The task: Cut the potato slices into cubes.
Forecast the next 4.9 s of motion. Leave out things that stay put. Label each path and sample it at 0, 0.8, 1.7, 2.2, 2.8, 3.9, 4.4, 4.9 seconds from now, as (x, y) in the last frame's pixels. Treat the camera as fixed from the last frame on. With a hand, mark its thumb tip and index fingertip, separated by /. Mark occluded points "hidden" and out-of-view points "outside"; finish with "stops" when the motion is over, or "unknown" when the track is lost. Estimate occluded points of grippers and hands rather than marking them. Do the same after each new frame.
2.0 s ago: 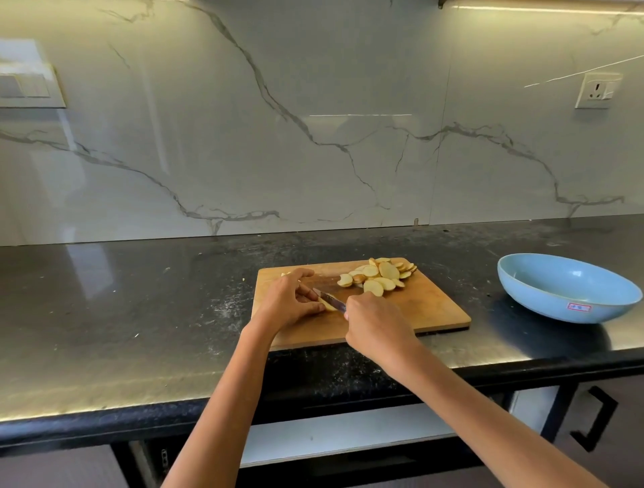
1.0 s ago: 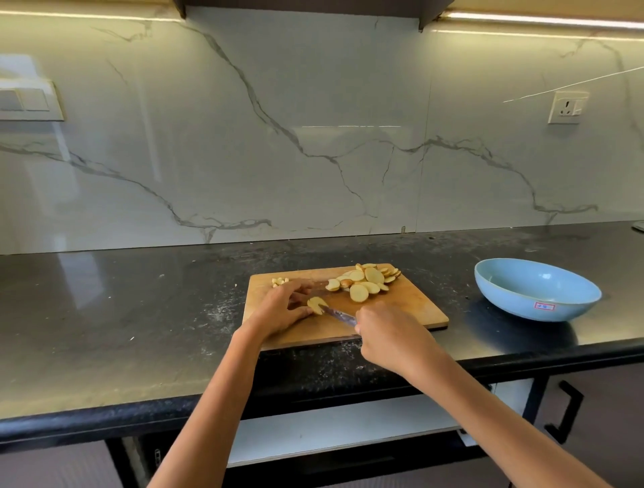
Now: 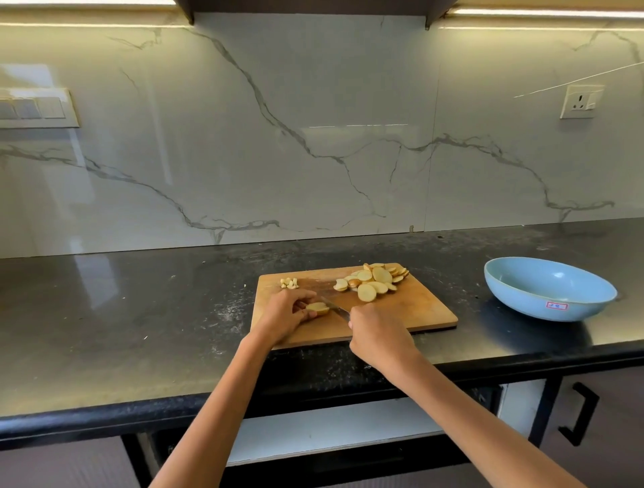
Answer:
small knife with red handle: (342, 313) (331, 310) (332, 310) (326, 311) (340, 312) (339, 313) (325, 317) (320, 318)
left hand: (312, 310)/(313, 290) (316, 310)/(315, 294) (315, 311)/(312, 295) (317, 313)/(311, 298) (316, 315)/(308, 296) (312, 315)/(306, 301) (308, 316)/(304, 305) (308, 312)/(306, 307)
right hand: (355, 323)/(353, 324) (339, 317)/(340, 314) (339, 318)/(340, 316) (336, 325)/(331, 319) (349, 323)/(348, 323) (349, 329)/(346, 326) (331, 322)/(332, 322) (333, 330)/(326, 327)

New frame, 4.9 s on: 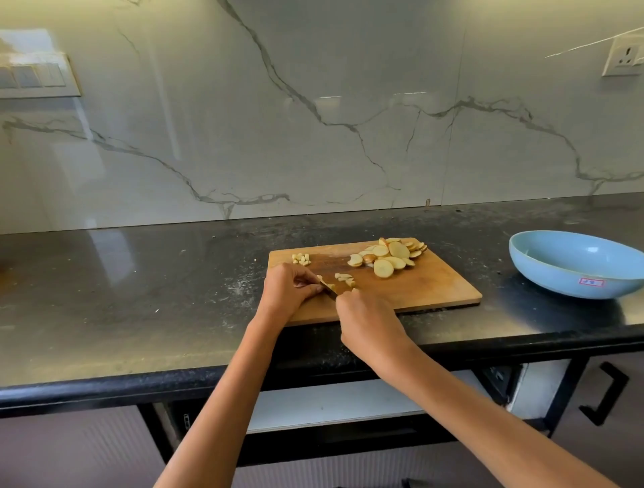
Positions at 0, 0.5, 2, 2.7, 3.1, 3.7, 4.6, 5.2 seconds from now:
small knife with red handle: (332, 293) (355, 278) (348, 222) (359, 198) (367, 202) stops
potato slice: (324, 284) (335, 278) (329, 271) (312, 264) (303, 260) hidden hidden hidden
left hand: (319, 287)/(318, 282) (299, 281)/(335, 246) (338, 273)/(341, 274) (347, 270)/(345, 267) (301, 251)/(303, 246) (291, 256)/(294, 247) (306, 239)/(310, 236) (346, 250)/(350, 245)
right hand: (345, 305)/(338, 302) (370, 285)/(358, 267) (357, 230)/(355, 217) (367, 205)/(368, 196) (374, 209)/(375, 200) stops

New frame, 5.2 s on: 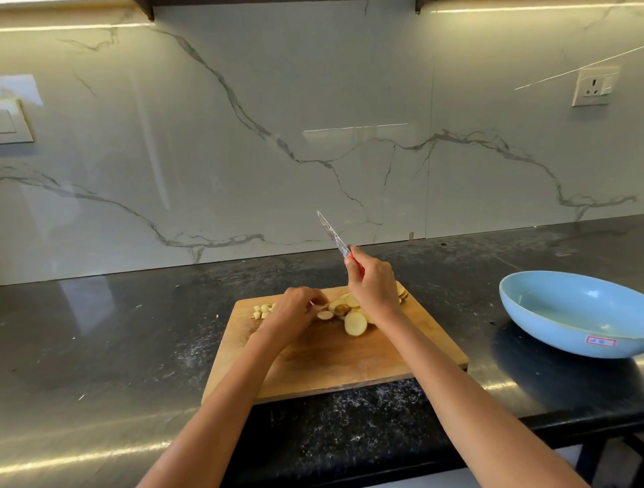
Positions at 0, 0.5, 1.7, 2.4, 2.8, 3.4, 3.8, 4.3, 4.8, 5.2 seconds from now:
small knife with red handle: (342, 248) (348, 260) (319, 345) (312, 347) (311, 354) (356, 348) (340, 364) (321, 366) (318, 357) (314, 373)
pale potato slice: (320, 305) (296, 343) (307, 343) (307, 344) (306, 342) (307, 344) (308, 350) stops
left hand: (319, 302)/(324, 295) (281, 335)/(303, 339) (305, 341)/(304, 334) (304, 340)/(301, 335) (302, 341)/(301, 336) (297, 338)/(311, 332) (308, 352)/(305, 347) (307, 349)/(305, 345) stops
right hand: (349, 255)/(349, 244) (355, 269)/(356, 250) (335, 346)/(332, 350) (324, 351)/(321, 345) (325, 368)/(317, 363) (376, 360)/(370, 361) (352, 380)/(348, 371) (335, 386)/(325, 384) (333, 377)/(327, 368) (331, 394)/(322, 390)

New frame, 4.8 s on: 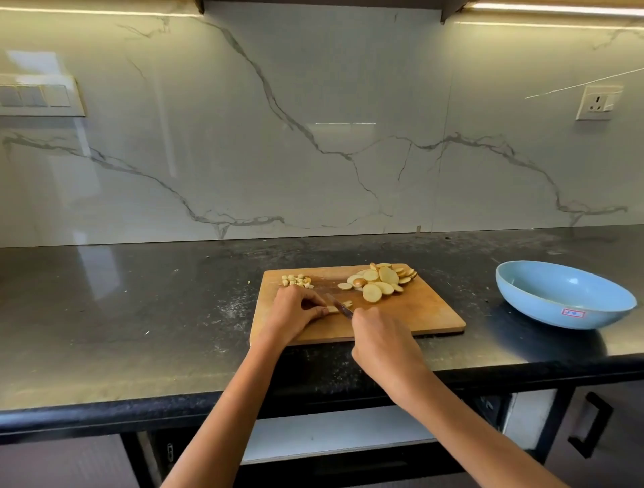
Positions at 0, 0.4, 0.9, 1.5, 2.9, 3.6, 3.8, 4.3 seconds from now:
small knife with red handle: (346, 311) (344, 322) (339, 311) (340, 314) (341, 231) (363, 229) stops
pale potato slice: (337, 307) (335, 310) (331, 308) (335, 307) (332, 297) (310, 288) (304, 285) hidden
left hand: (326, 308)/(327, 305) (327, 309)/(327, 306) (319, 306)/(320, 304) (321, 307)/(321, 306) (347, 296)/(345, 293) (319, 302)/(317, 293) (300, 274)/(306, 273) (352, 283)/(342, 263)
right hand: (359, 326)/(353, 320) (357, 337)/(349, 336) (350, 323)/(344, 316) (351, 327)/(345, 325) (351, 240)/(347, 234) (371, 240)/(370, 232) stops

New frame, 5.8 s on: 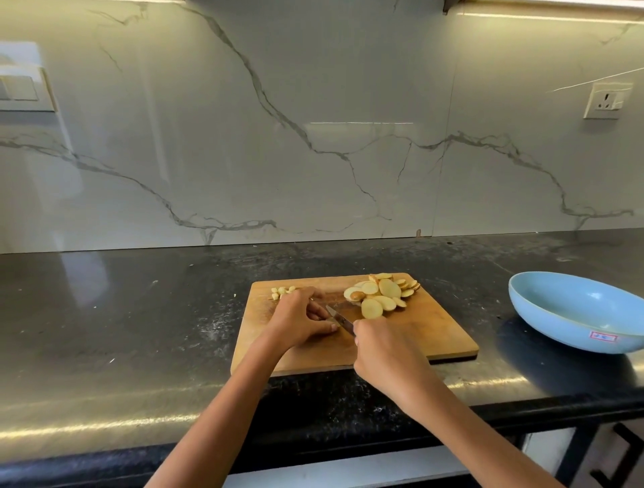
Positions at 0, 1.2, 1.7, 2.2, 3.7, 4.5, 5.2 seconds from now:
small knife with red handle: (345, 324) (350, 326) (339, 326) (355, 343) (353, 329) (348, 336) (338, 330)
left hand: (337, 326)/(327, 294) (330, 322)/(329, 295) (326, 323)/(327, 297) (330, 323)/(346, 303) (332, 325)/(331, 311) (332, 326)/(330, 319) (327, 324)/(324, 318)
right hand: (355, 338)/(350, 335) (364, 336)/(358, 338) (357, 336)/(346, 334) (377, 361)/(368, 361) (368, 342)/(362, 341) (361, 359)/(351, 351) (351, 344)/(342, 340)

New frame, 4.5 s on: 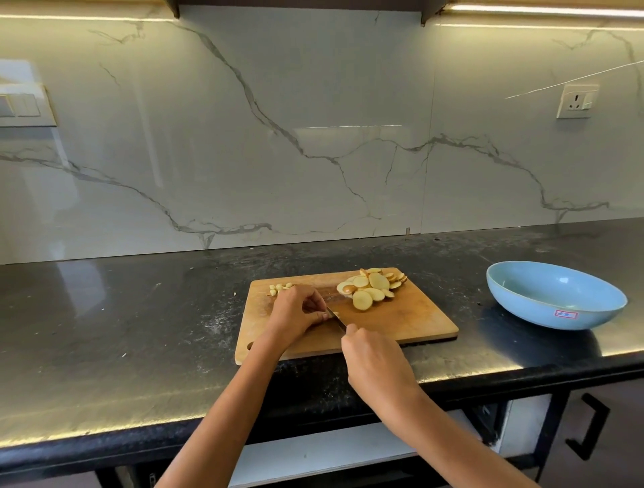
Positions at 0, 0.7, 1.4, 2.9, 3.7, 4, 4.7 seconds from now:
small knife with red handle: (340, 323) (330, 318) (353, 309) (364, 235) (363, 236) (364, 237) (353, 280)
small round potato end slice: (350, 289) (350, 289) (350, 289) (345, 291) (338, 293) (335, 292) (330, 309)
left hand: (326, 317)/(324, 311) (321, 316)/(319, 310) (315, 305)/(318, 301) (348, 279)/(342, 264) (325, 279)/(328, 272) (338, 293)/(337, 282) (321, 302)/(324, 287)
right hand: (352, 343)/(343, 337) (343, 330)/(335, 328) (367, 326)/(360, 320) (372, 245)/(368, 233) (370, 246)/(367, 234) (372, 248)/(370, 234) (366, 289)/(356, 280)

